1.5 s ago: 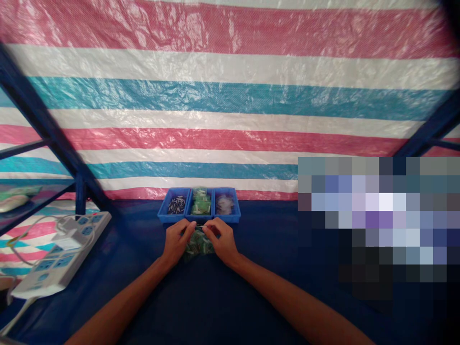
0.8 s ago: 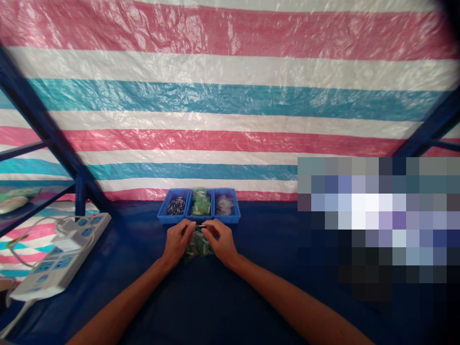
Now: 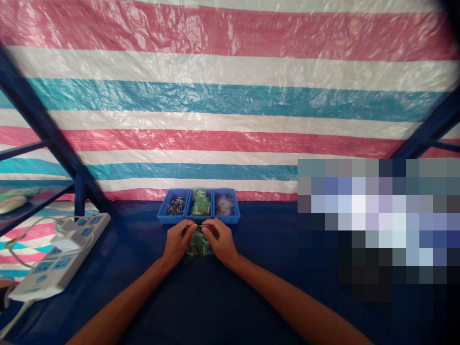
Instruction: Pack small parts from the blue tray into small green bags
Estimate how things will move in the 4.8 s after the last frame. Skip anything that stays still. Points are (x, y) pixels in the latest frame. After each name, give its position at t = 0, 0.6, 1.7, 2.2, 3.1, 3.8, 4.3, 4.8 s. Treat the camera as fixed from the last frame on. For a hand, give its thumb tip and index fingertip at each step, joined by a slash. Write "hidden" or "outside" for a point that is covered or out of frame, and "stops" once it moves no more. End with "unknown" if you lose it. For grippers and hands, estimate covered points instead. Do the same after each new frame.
small black part with pale tip: (200, 226) (198, 228) (200, 226) (201, 225) (202, 223) (200, 225) (191, 220) (197, 222)
left hand: (196, 226)/(196, 232) (194, 226)/(193, 237) (196, 228)/(197, 228) (196, 230)/(197, 228) (197, 228)/(198, 228) (197, 227)/(195, 220) (189, 218)/(189, 216) (198, 227)/(199, 219)

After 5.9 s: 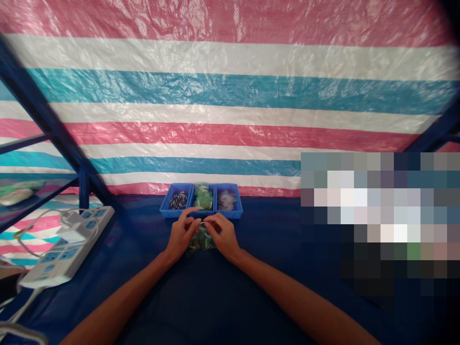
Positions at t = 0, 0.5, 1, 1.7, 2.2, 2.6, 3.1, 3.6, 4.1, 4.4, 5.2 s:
small black part with pale tip: (202, 221) (203, 218) (200, 217) (178, 199) hidden hidden hidden hidden hidden hidden hidden
small green bag: hidden hidden hidden hidden hidden hidden hidden hidden hidden (196, 231) (189, 216)
left hand: (199, 221)/(198, 211) (199, 221)/(198, 213) (195, 218)/(194, 226) (178, 202)/(179, 211) (199, 224)/(199, 223) (196, 223)/(196, 223) (195, 251)/(197, 229) (196, 243)/(198, 227) (197, 240)/(200, 222) (198, 234)/(197, 229) (188, 215)/(187, 212)
right hand: (207, 224)/(204, 223) (212, 219)/(209, 221) (214, 217)/(208, 224) (212, 219)/(207, 226) (205, 228)/(206, 223) (207, 230)/(208, 229) (212, 226)/(210, 224) (209, 244)/(210, 230) (211, 234)/(210, 224) (211, 228)/(208, 225) (201, 260)/(199, 248)

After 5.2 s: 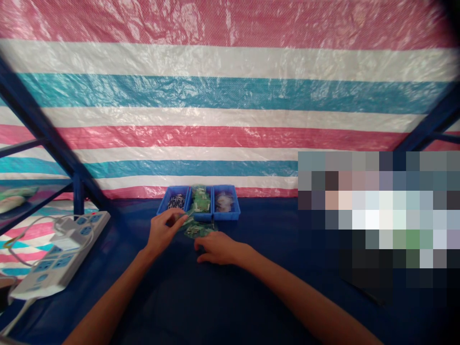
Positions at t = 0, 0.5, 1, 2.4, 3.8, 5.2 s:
small green bag: (186, 219) (188, 218) (199, 224) (200, 226) (197, 225) (202, 225)
left hand: (186, 218)/(184, 215) (182, 216)/(181, 212) (196, 223)/(194, 217) (198, 225)/(199, 224) (197, 225)/(195, 221) (198, 226)/(200, 227)
right hand: (200, 263)/(197, 251) (205, 226)/(204, 229) (206, 224)/(205, 228) (205, 226)/(203, 231) (202, 228)/(202, 230) (207, 226)/(205, 226)

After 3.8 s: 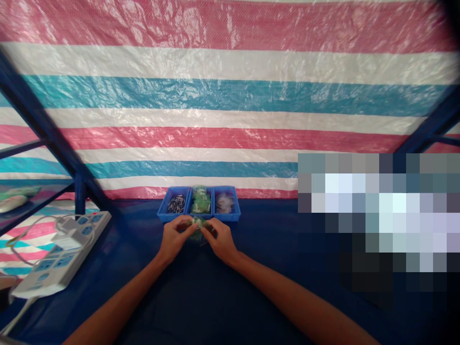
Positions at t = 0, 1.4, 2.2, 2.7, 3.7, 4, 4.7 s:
right hand: (202, 229)/(202, 231) (207, 227)/(205, 226) (209, 227)/(203, 225) (211, 224)/(206, 219) (212, 223)/(205, 225) (208, 227)/(203, 220) (206, 227)/(207, 217)

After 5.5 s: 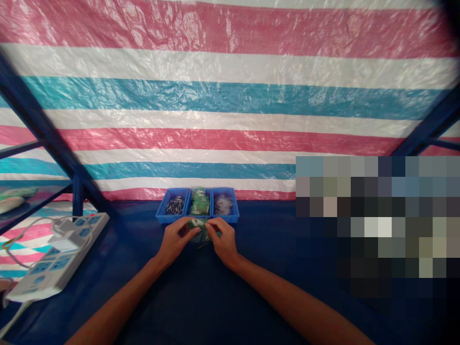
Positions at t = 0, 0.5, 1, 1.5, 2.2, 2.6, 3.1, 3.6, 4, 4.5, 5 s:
small green bag: (198, 226) (195, 223) (199, 225) (197, 223) (202, 202) stops
thin dark stick-like part: (203, 246) (203, 246) (203, 246) (203, 246) (203, 246) (202, 246) (200, 237) (197, 227) stops
left hand: (198, 230)/(197, 224) (195, 225)/(190, 212) (195, 225)/(197, 226) (191, 221)/(190, 221) (205, 207)/(207, 206) (192, 213)/(195, 211) (191, 221)/(194, 218) (192, 222)/(196, 219) (194, 223)/(199, 217) (197, 225)/(199, 225) (195, 224)/(197, 226)
right hand: (208, 225)/(205, 227) (210, 226)/(204, 216) (205, 227)/(206, 233) (211, 224)/(206, 218) (212, 224)/(205, 224) (207, 246)/(205, 242) (206, 232)/(204, 232) (203, 230)/(201, 232) (205, 227)/(203, 223) (208, 224)/(205, 223) (206, 225)/(204, 227)

